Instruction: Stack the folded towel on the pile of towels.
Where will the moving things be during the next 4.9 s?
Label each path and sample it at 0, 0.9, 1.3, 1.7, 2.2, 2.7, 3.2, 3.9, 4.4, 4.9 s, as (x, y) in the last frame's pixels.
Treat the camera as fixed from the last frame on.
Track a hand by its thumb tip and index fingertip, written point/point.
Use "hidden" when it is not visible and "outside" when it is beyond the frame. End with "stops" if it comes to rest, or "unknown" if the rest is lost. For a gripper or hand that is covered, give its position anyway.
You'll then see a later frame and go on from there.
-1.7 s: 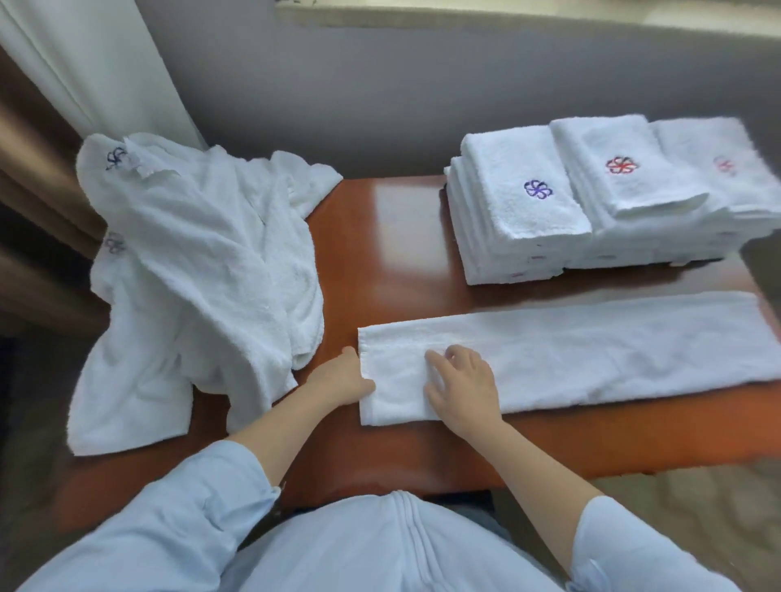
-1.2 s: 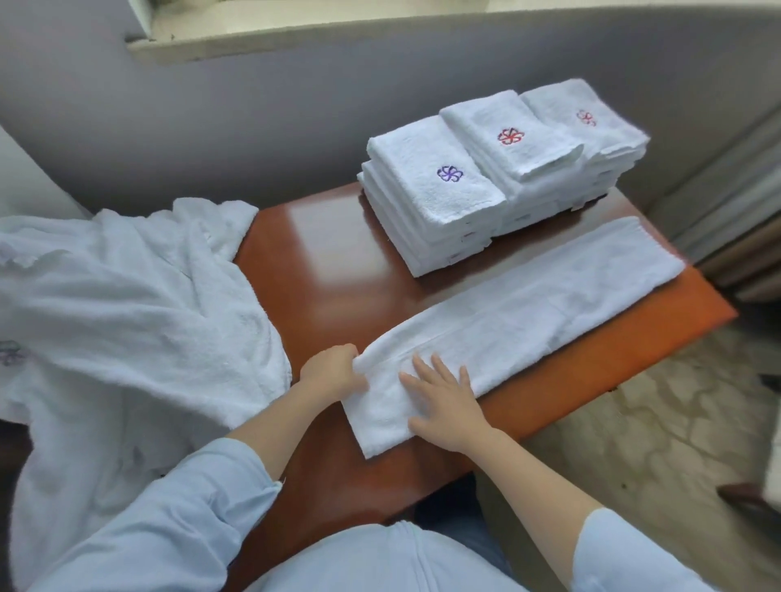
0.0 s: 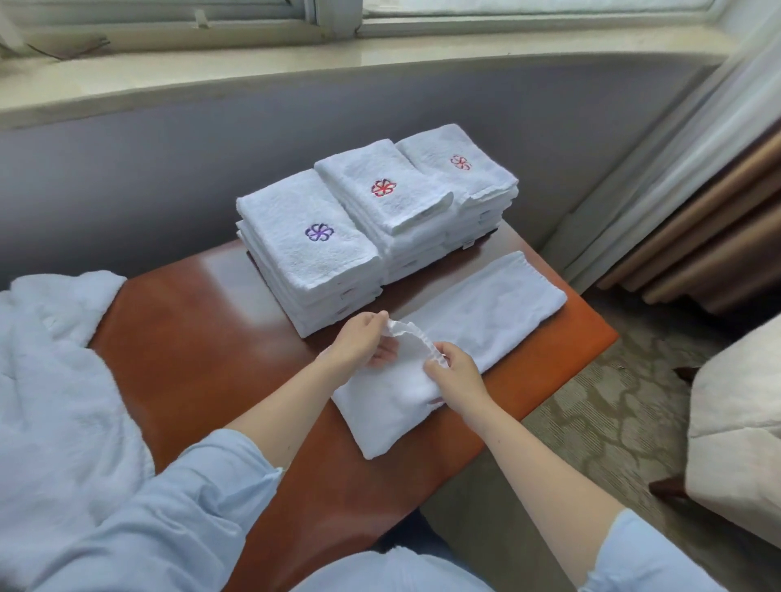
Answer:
white towel with red flower: (451, 336) (462, 331) (457, 348) (446, 375) (446, 388) (471, 372) (482, 363) (473, 362) (431, 397) (425, 384)
left hand: (384, 312)/(393, 330) (424, 395)/(399, 338) (408, 437)/(390, 350) (408, 419)/(387, 370) (451, 385)/(458, 350) (510, 313)/(510, 298) (533, 304)/(526, 295) (528, 277)/(524, 266) (385, 358)/(394, 354) (351, 388)/(358, 382)
right hand: (429, 363)/(420, 357) (430, 388)/(419, 329) (428, 410)/(417, 339) (431, 416)/(435, 366) (475, 380)/(471, 348) (528, 337)/(536, 310) (537, 319)/(547, 296) (561, 306)/(564, 306) (438, 407)/(441, 400) (397, 438)/(393, 428)

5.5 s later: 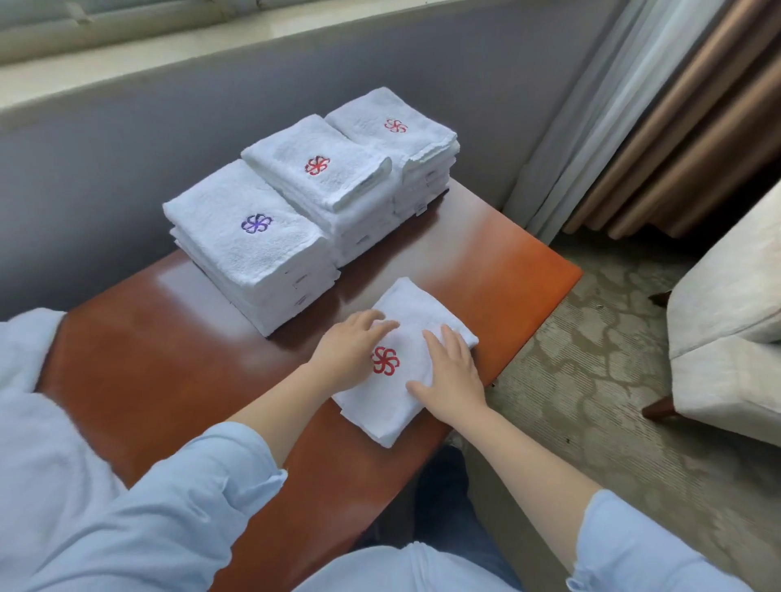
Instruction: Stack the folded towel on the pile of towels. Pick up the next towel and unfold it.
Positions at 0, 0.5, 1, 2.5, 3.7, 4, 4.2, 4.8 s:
white towel with red flower: (400, 360) (399, 356) (404, 365) (385, 304) (240, 223) (241, 219) (235, 213) (235, 213)
left hand: (364, 351)/(393, 321) (376, 359)/(406, 297) (382, 381)/(391, 318) (331, 351)/(330, 260) (223, 260)/(192, 225) (220, 254)/(193, 224) (240, 261)/(207, 233) (74, 470)/outside
right hand: (409, 380)/(426, 329) (414, 396)/(429, 310) (437, 391)/(441, 328) (445, 326)/(433, 256) (289, 199)/(245, 176) (287, 202)/(258, 182) (289, 209)/(254, 188) (135, 384)/(34, 372)

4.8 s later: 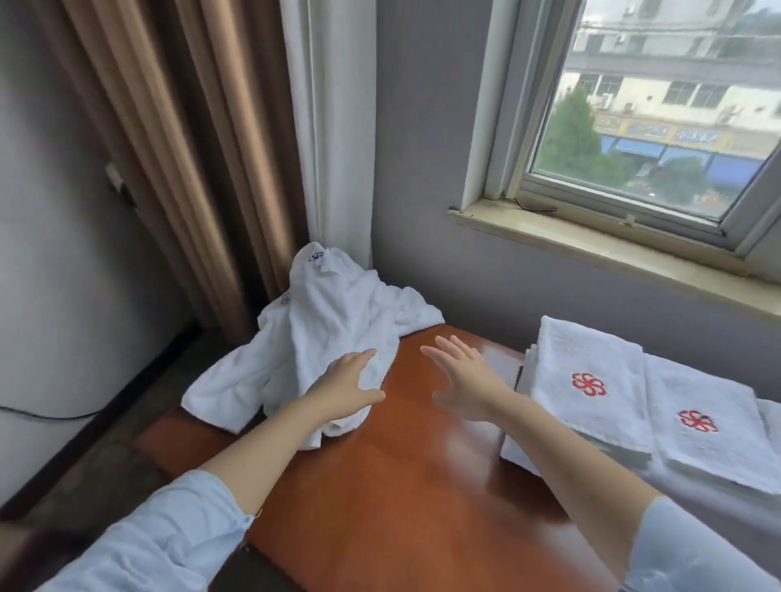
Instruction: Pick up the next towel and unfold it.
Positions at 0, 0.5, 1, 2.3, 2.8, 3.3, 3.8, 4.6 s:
white towel with purple flower: (325, 330) (325, 330) (329, 335) (360, 414) (456, 484) (479, 541) (489, 572) outside
left hand: (383, 392)/(372, 346) (295, 326)/(290, 301) (303, 304)/(292, 310) (425, 383)/(419, 382) (540, 511)/(535, 491) outside (596, 583)/(595, 549) outside
right hand: (437, 394)/(423, 344) (336, 321)/(334, 286) (326, 288)/(337, 263) (439, 412)/(446, 411) (623, 540)/(633, 535) outside outside outside

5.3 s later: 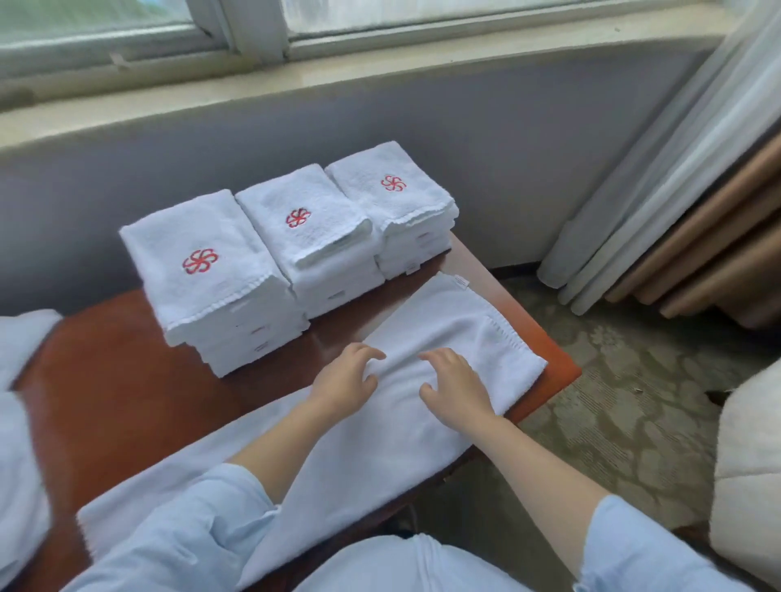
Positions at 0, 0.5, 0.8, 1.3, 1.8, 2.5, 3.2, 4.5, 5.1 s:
white towel with purple flower: (360, 433) (349, 436) (337, 435) (315, 436) (332, 422) (328, 419) (312, 435) (314, 431) (343, 418)
left hand: (374, 374)/(382, 355) (229, 476)/(232, 444) (180, 521)/(180, 493) (112, 451)/(129, 435) (176, 520)/(164, 490) (103, 563)/(65, 522) (331, 437)/(340, 406) (438, 371)/(438, 374) (422, 355)/(423, 350)
right hand: (424, 381)/(419, 353) (279, 435)/(258, 417) (269, 450)/(251, 453) (259, 380)/(245, 374) (256, 468)/(246, 459) (244, 454)/(231, 447) (408, 400)/(395, 379) (488, 350)/(481, 317) (514, 346)/(509, 314)

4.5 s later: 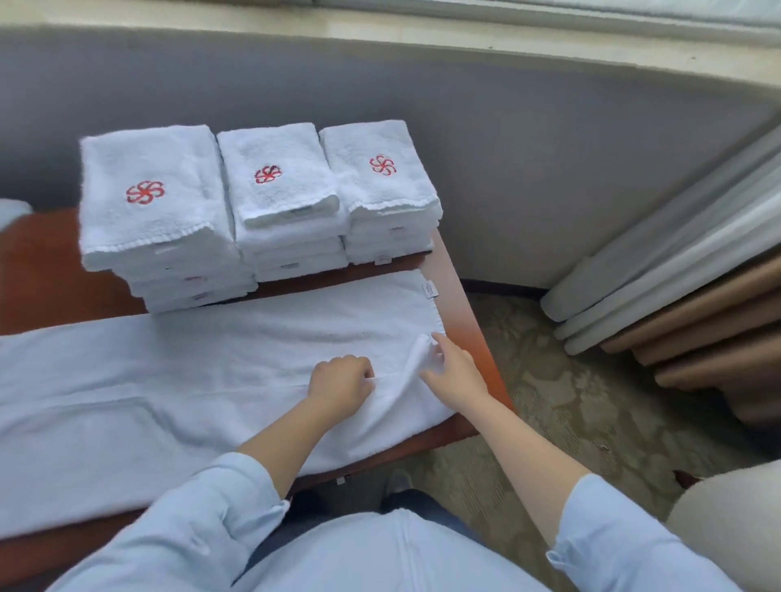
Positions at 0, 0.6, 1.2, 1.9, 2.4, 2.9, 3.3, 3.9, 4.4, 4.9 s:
white towel with purple flower: (214, 397) (245, 393) (239, 391) (252, 388) (220, 399) (216, 397) (214, 394) (224, 392) (242, 388) (251, 383)
left hand: (367, 373)/(367, 376) (357, 352)/(360, 348) (347, 373)/(337, 338) (86, 464)/(61, 434) outside outside outside (66, 483)/(29, 405) (99, 352)/(91, 318) (104, 336)/(105, 332)
right hand: (425, 368)/(432, 331) (454, 371)/(463, 337) (431, 368)/(423, 335) (170, 433)/(152, 411) (80, 452)/(68, 422) (71, 463)/(59, 417) (91, 459)/(73, 417) (119, 440)/(104, 399) (209, 339)/(210, 306) (234, 320)/(230, 313)

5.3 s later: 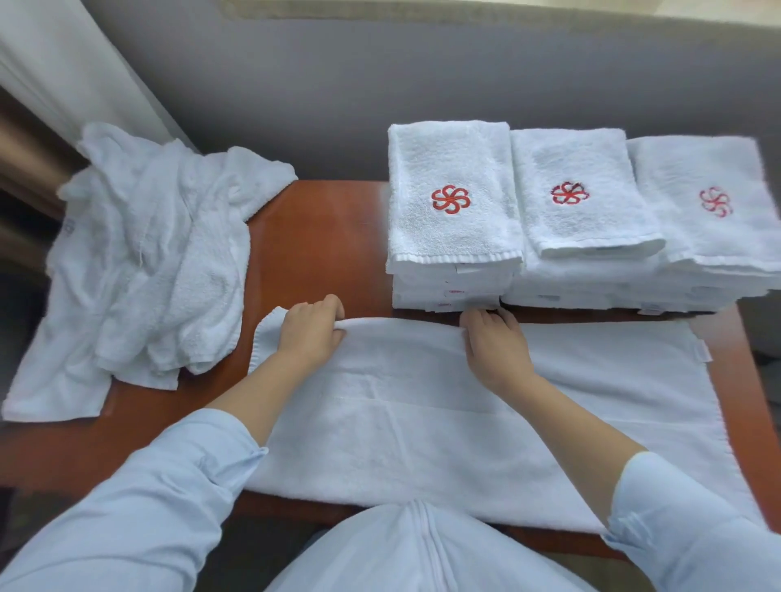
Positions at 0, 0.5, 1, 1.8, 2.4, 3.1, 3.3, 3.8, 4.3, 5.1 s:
white towel with purple flower: (476, 415) (465, 478) (470, 476) (450, 469) (496, 453) (518, 498) (509, 491) (490, 478) (490, 478) (451, 477)
left hand: (340, 323)/(336, 317) (317, 409)/(317, 402) (303, 485)/(307, 449) (530, 456)/(525, 440) (557, 429)/(544, 406) (580, 491)/(592, 491) (584, 511)/(594, 501) (551, 480)/(553, 457) (407, 468)/(397, 434) (256, 424)/(235, 399)
right hand: (479, 334)/(471, 330) (489, 436)/(470, 422) (467, 509)/(443, 468) (645, 465)/(624, 417) (650, 384)/(607, 352) (771, 491)/(748, 488) (759, 527)/(732, 520) (663, 476)/(639, 461) (497, 463)/(465, 430) (323, 459)/(326, 410)

